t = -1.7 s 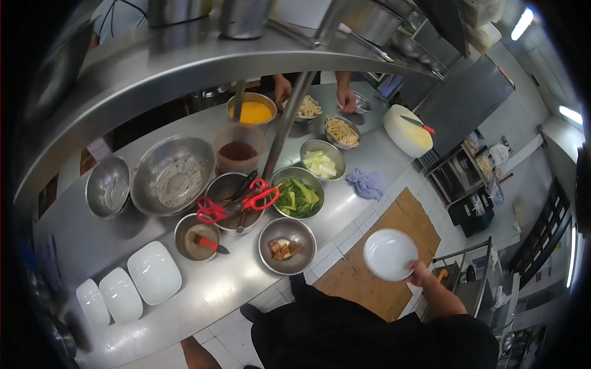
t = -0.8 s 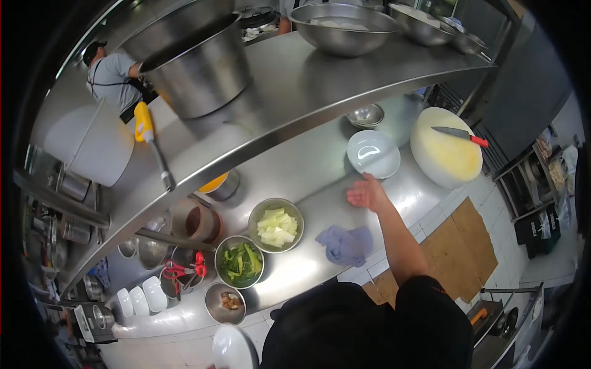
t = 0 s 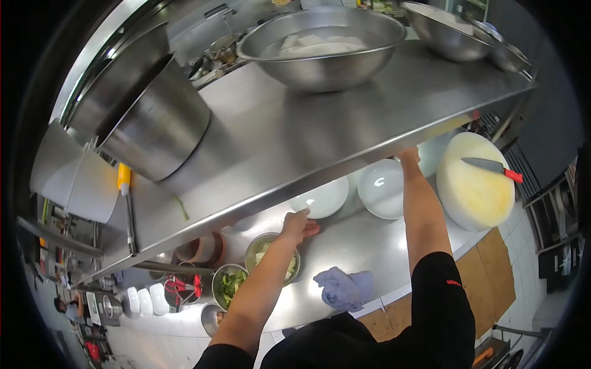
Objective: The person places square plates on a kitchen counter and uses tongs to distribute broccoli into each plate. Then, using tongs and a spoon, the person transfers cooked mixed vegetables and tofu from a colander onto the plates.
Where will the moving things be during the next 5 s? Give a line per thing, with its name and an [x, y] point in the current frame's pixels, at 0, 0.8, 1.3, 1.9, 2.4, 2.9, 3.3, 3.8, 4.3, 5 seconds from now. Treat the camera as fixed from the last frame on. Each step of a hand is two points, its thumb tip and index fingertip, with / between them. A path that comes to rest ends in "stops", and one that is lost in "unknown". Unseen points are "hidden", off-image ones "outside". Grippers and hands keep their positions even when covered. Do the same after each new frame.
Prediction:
small steel bowl: hidden [212, 366] outside outside [113, 329] [108, 307] stops
small steel bowl: hidden [252, 311] [223, 352] [95, 273] [101, 280] stops
left hand: [307, 209]/[304, 211] outside outside outside [110, 340]/[111, 339] [131, 322]/[129, 315] [140, 331]/[137, 322] [147, 334]/[144, 326] [151, 336]/[149, 329] [154, 338]/[152, 331]
right hand: [396, 139]/[403, 143] [222, 361]/[233, 365] outside [87, 307]/[90, 307] [159, 344]/[162, 345] [160, 334]/[164, 334] [159, 313]/[161, 309] [175, 284]/[175, 277] [181, 289]/[184, 283] [184, 285]/[190, 285]

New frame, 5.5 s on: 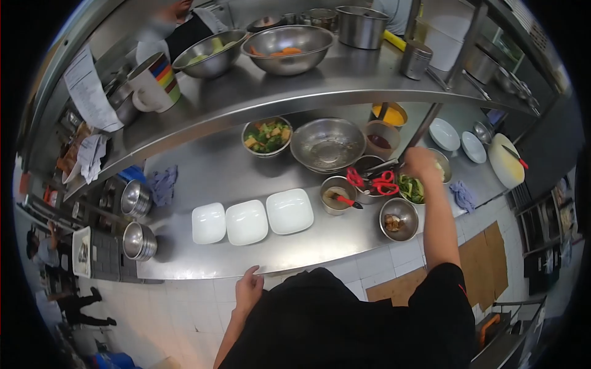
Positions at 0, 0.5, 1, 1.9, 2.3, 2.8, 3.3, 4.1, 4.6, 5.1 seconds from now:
small metal tongs: [386, 167] [308, 219] [286, 235] [267, 188] [264, 189] [276, 148] [249, 212] hidden hidden [283, 191]
broccoli floret: hidden hidden hidden [261, 179] [250, 226] stops
left hand: [261, 275]/[258, 265] [295, 245]/[298, 237] [271, 249]/[270, 253] [214, 223]/[214, 219] [222, 217]/[223, 213] [217, 206]/[218, 203] [187, 205]/[187, 202] [178, 222]/[173, 219] [190, 192]/[187, 189] [262, 148]/[260, 146]
right hand: [407, 166]/[411, 162] [335, 235]/[332, 233] [289, 245]/[290, 237] [272, 190]/[273, 194] [265, 194]/[272, 196] [275, 144]/[281, 149] [257, 211]/[261, 213] [222, 160]/[227, 158] [253, 147]/[257, 139] [283, 196]/[291, 199]

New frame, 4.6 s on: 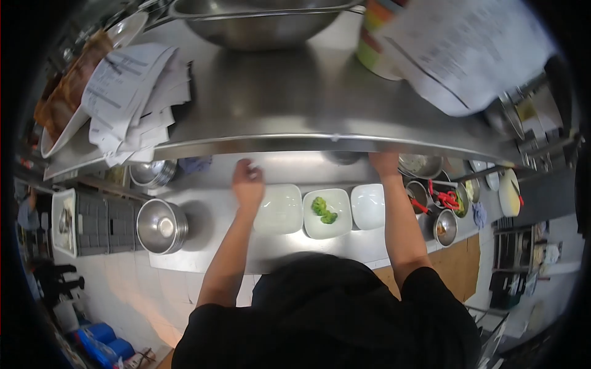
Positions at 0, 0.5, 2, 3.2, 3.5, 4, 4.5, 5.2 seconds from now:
small metal tongs: hidden [389, 193] [349, 217] [329, 179] [341, 194] [337, 204] [318, 179] [323, 184]
left hand: [258, 167]/[252, 162] [349, 130]/[344, 126] [224, 227]/[219, 220] stops
right hand: [369, 138]/[374, 130] [393, 200]/[393, 202] [356, 221]/[360, 218] [339, 185]/[345, 186] [346, 199]/[349, 195] [348, 205]/[350, 204] [325, 181]/[330, 181] [332, 188]/[336, 184]

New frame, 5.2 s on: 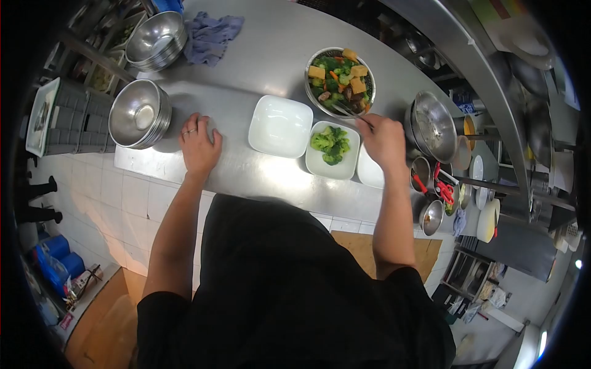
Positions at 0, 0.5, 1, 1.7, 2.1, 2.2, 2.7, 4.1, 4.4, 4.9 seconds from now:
small metal tongs: [351, 113] [347, 96] [343, 87] [320, 118] [348, 66] [348, 62] [357, 85] [368, 83] [374, 82] [325, 116]
broccoli floret: hidden hidden hidden [293, 117] [271, 127] stops
right hand: [361, 122]/[365, 120] [356, 105]/[363, 107] [351, 92]/[356, 97] [336, 118]/[342, 120] [354, 67]/[362, 71] [356, 68]/[364, 71] [358, 94]/[364, 97] [379, 82]/[383, 88] [377, 86]/[382, 92] [339, 121]/[344, 121]

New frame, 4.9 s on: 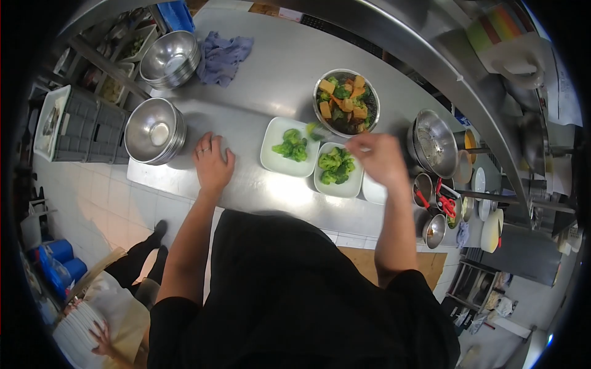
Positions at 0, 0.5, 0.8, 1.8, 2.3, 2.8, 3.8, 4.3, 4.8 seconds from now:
small metal tongs: [332, 139] [353, 98] [339, 109] [411, 160] [403, 135] [424, 179] [410, 148] [428, 161] [408, 147]
steel colander of mixed vegetables and tofu: [345, 103] [345, 103] [345, 103] [345, 103] [359, 110] [376, 126] stops
broccoli floret: hidden hidden hidden [402, 148] [409, 196] stops
left hand: [228, 148]/[220, 135] [227, 149]/[220, 136] [228, 148]/[220, 135] [255, 121]/[246, 104] [332, 100]/[329, 99] [355, 106]/[354, 104] stops
right hand: [346, 144]/[349, 144] [361, 99]/[365, 102] [356, 120]/[356, 122] [420, 170]/[420, 170] [410, 146]/[409, 150] [426, 185]/[425, 186] [416, 150]/[415, 157] [436, 172]/[433, 173] [412, 154]/[413, 156]

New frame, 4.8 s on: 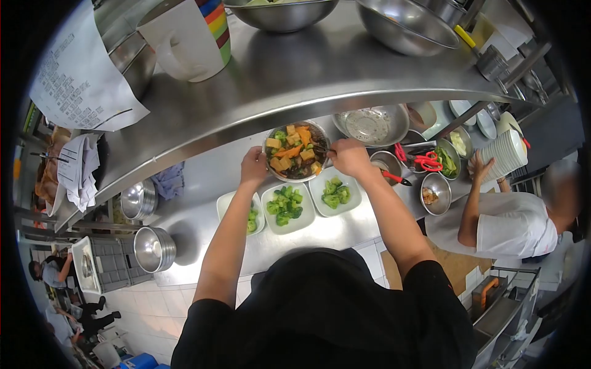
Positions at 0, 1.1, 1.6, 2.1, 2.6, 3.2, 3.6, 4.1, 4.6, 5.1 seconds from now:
small metal tongs: [323, 149] [344, 174] [319, 159] [320, 155] [304, 198] [310, 158] [248, 199] [276, 149] [276, 148] [254, 188]
left hand: [263, 151]/[264, 149] [268, 167]/[267, 165] [272, 171]/[269, 169] [271, 172]/[270, 171] [254, 173]/[253, 171] [218, 201]/[214, 196] [223, 225]/[219, 215] [214, 220]/[206, 209] [215, 210]/[209, 198] [208, 214]/[203, 204]
right hand: [330, 152]/[336, 151] [355, 180]/[361, 181] [328, 160]/[336, 159] [329, 157]/[332, 156] [317, 202]/[322, 200] [319, 158]/[323, 158] [259, 201]/[265, 201] [282, 156]/[291, 156] [285, 149]/[293, 149] [267, 190]/[269, 191]

